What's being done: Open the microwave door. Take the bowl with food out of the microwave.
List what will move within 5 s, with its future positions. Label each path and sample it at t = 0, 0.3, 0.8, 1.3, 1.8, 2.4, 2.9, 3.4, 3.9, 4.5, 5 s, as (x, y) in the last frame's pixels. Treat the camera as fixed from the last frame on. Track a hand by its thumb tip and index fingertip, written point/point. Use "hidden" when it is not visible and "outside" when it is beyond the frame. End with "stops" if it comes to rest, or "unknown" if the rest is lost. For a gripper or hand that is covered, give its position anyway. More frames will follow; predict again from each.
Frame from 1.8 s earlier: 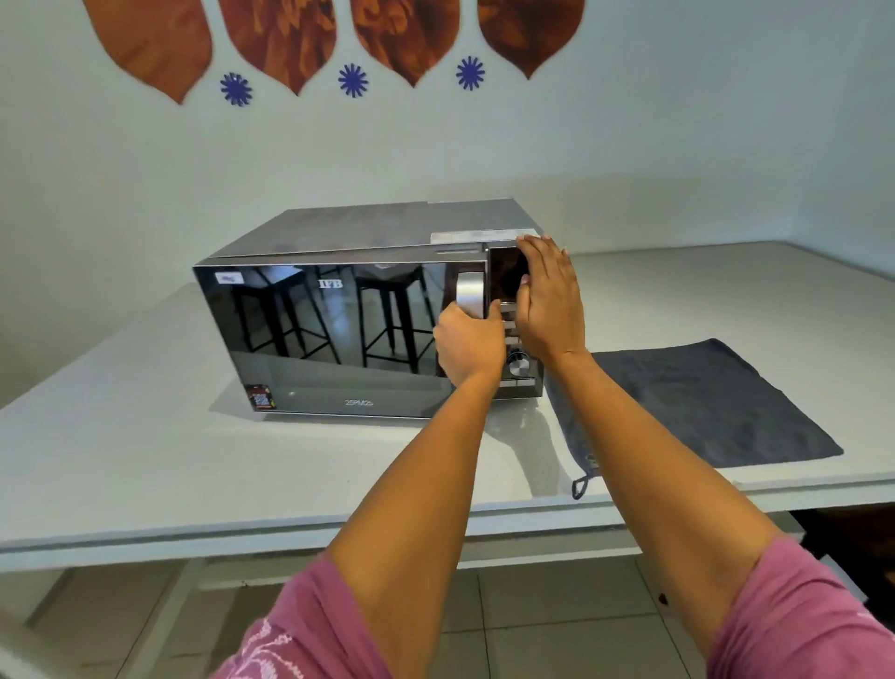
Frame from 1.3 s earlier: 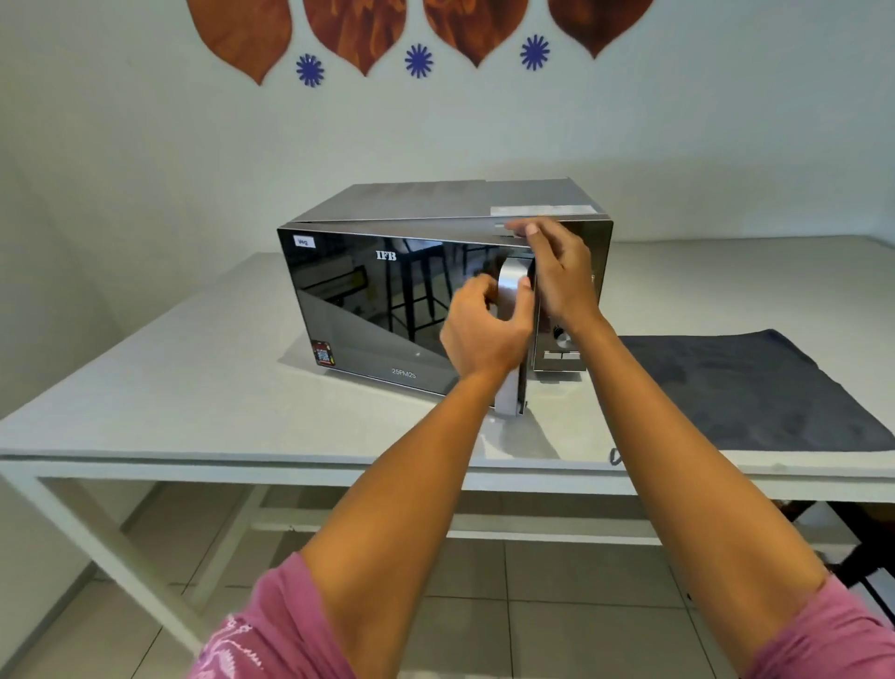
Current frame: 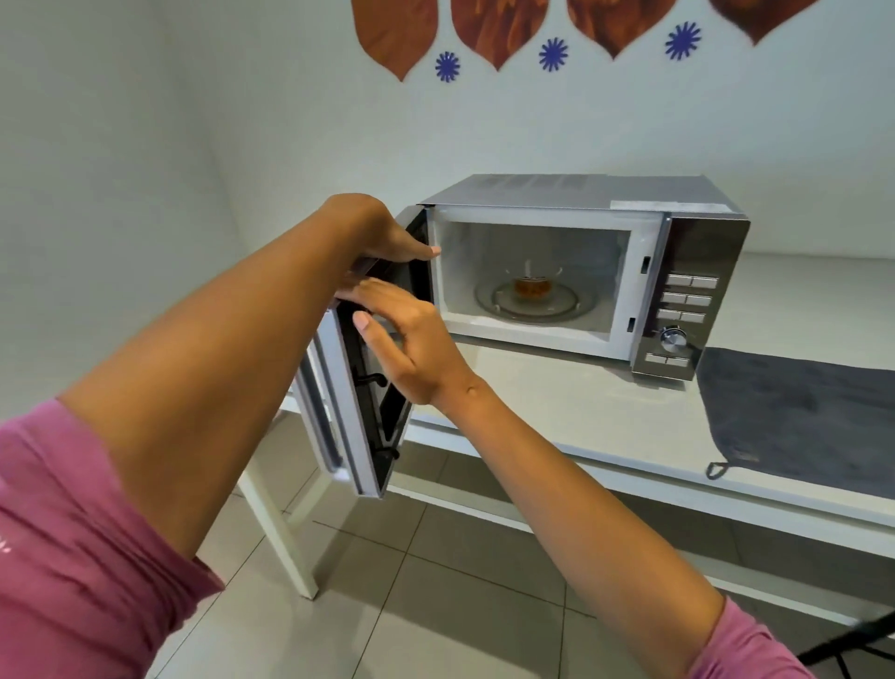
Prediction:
mirrored microwave door: (385, 350) (373, 347) (368, 343) (344, 332) stops
glass bowl with food: (533, 281) (533, 281) (533, 281) (533, 281) (533, 281) (533, 281) (536, 284) (549, 293) (592, 325) (734, 387) (839, 404)
left hand: (449, 261)/(390, 243) (415, 254)/(353, 222) (400, 250)/(356, 196) (494, 287)/(465, 260) (517, 262)/(497, 256) (496, 246)/(503, 259) (497, 249)/(511, 267) (509, 253)/(519, 273) (546, 283)/(562, 305) (681, 341)/(710, 358) (780, 345)/(809, 370)
right hand: (362, 310)/(339, 288) (316, 332)/(303, 296) (404, 353)/(402, 311) (499, 333)/(502, 308) (560, 283)/(559, 271) (582, 254)/(563, 263) (575, 261)/(557, 275) (593, 272)/(576, 284) (649, 314)/(618, 322) (833, 390)/(778, 391) outside

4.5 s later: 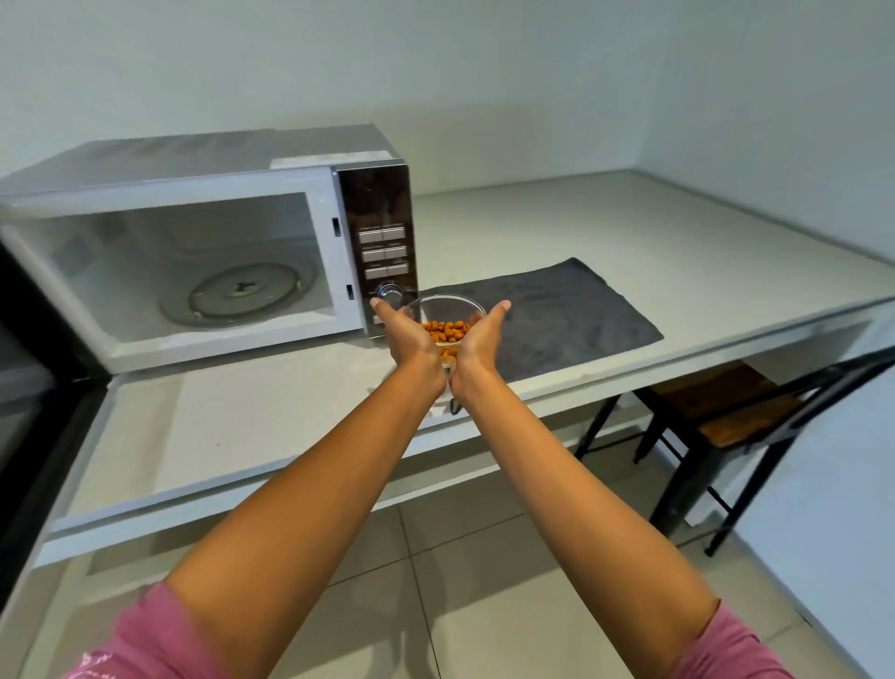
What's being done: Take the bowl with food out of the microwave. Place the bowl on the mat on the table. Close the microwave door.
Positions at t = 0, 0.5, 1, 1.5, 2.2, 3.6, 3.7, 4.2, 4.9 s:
mirrored microwave door: (31, 413) (31, 413) (31, 413) (31, 413) (31, 413) outside outside (65, 412) (174, 323)
glass bowl with food: (445, 326) (517, 311) (535, 296) stops
left hand: (387, 299)/(420, 305) (466, 276)/(494, 289) (494, 255)/(512, 277) (494, 255)/(505, 273) (455, 241)/(452, 231) outside outside outside/(4, 277) (231, 178)/(249, 170)
right hand: (507, 304)/(478, 316) (580, 291)/(551, 304) (592, 278)/(566, 289) (600, 285)/(579, 296) (542, 240)/(538, 234) (142, 267)/(116, 259) (104, 274)/(77, 267) (102, 265)/(76, 256) (221, 178)/(216, 178)

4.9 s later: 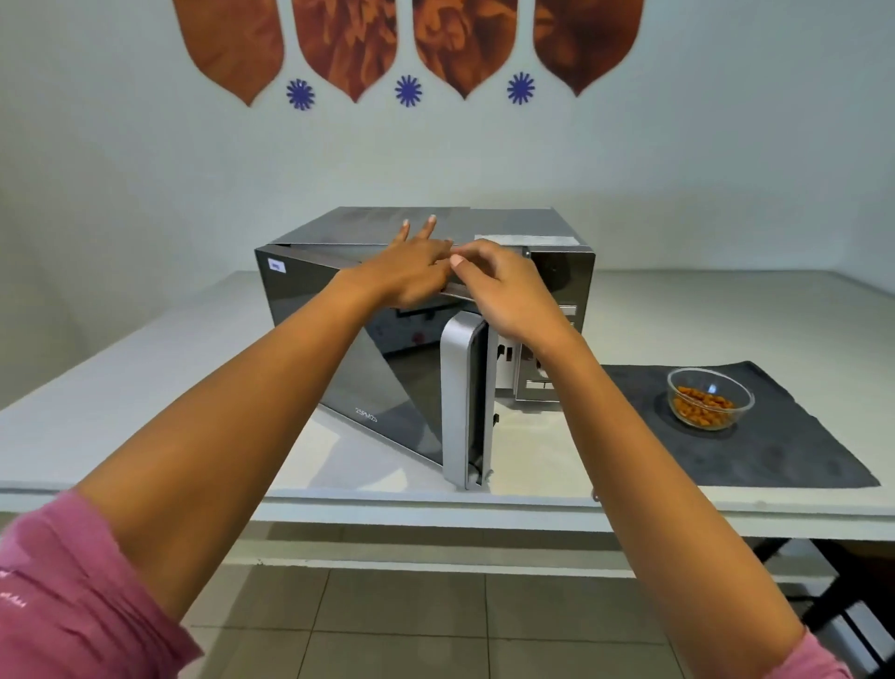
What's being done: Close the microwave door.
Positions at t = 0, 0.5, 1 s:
mirrored microwave door: (375, 357) (383, 335) (385, 326)
left hand: (455, 254)/(462, 247) (466, 240)/(455, 227) (474, 233)/(459, 229)
right hand: (456, 257)/(447, 255) (474, 237)/(503, 237) (484, 228)/(502, 250)

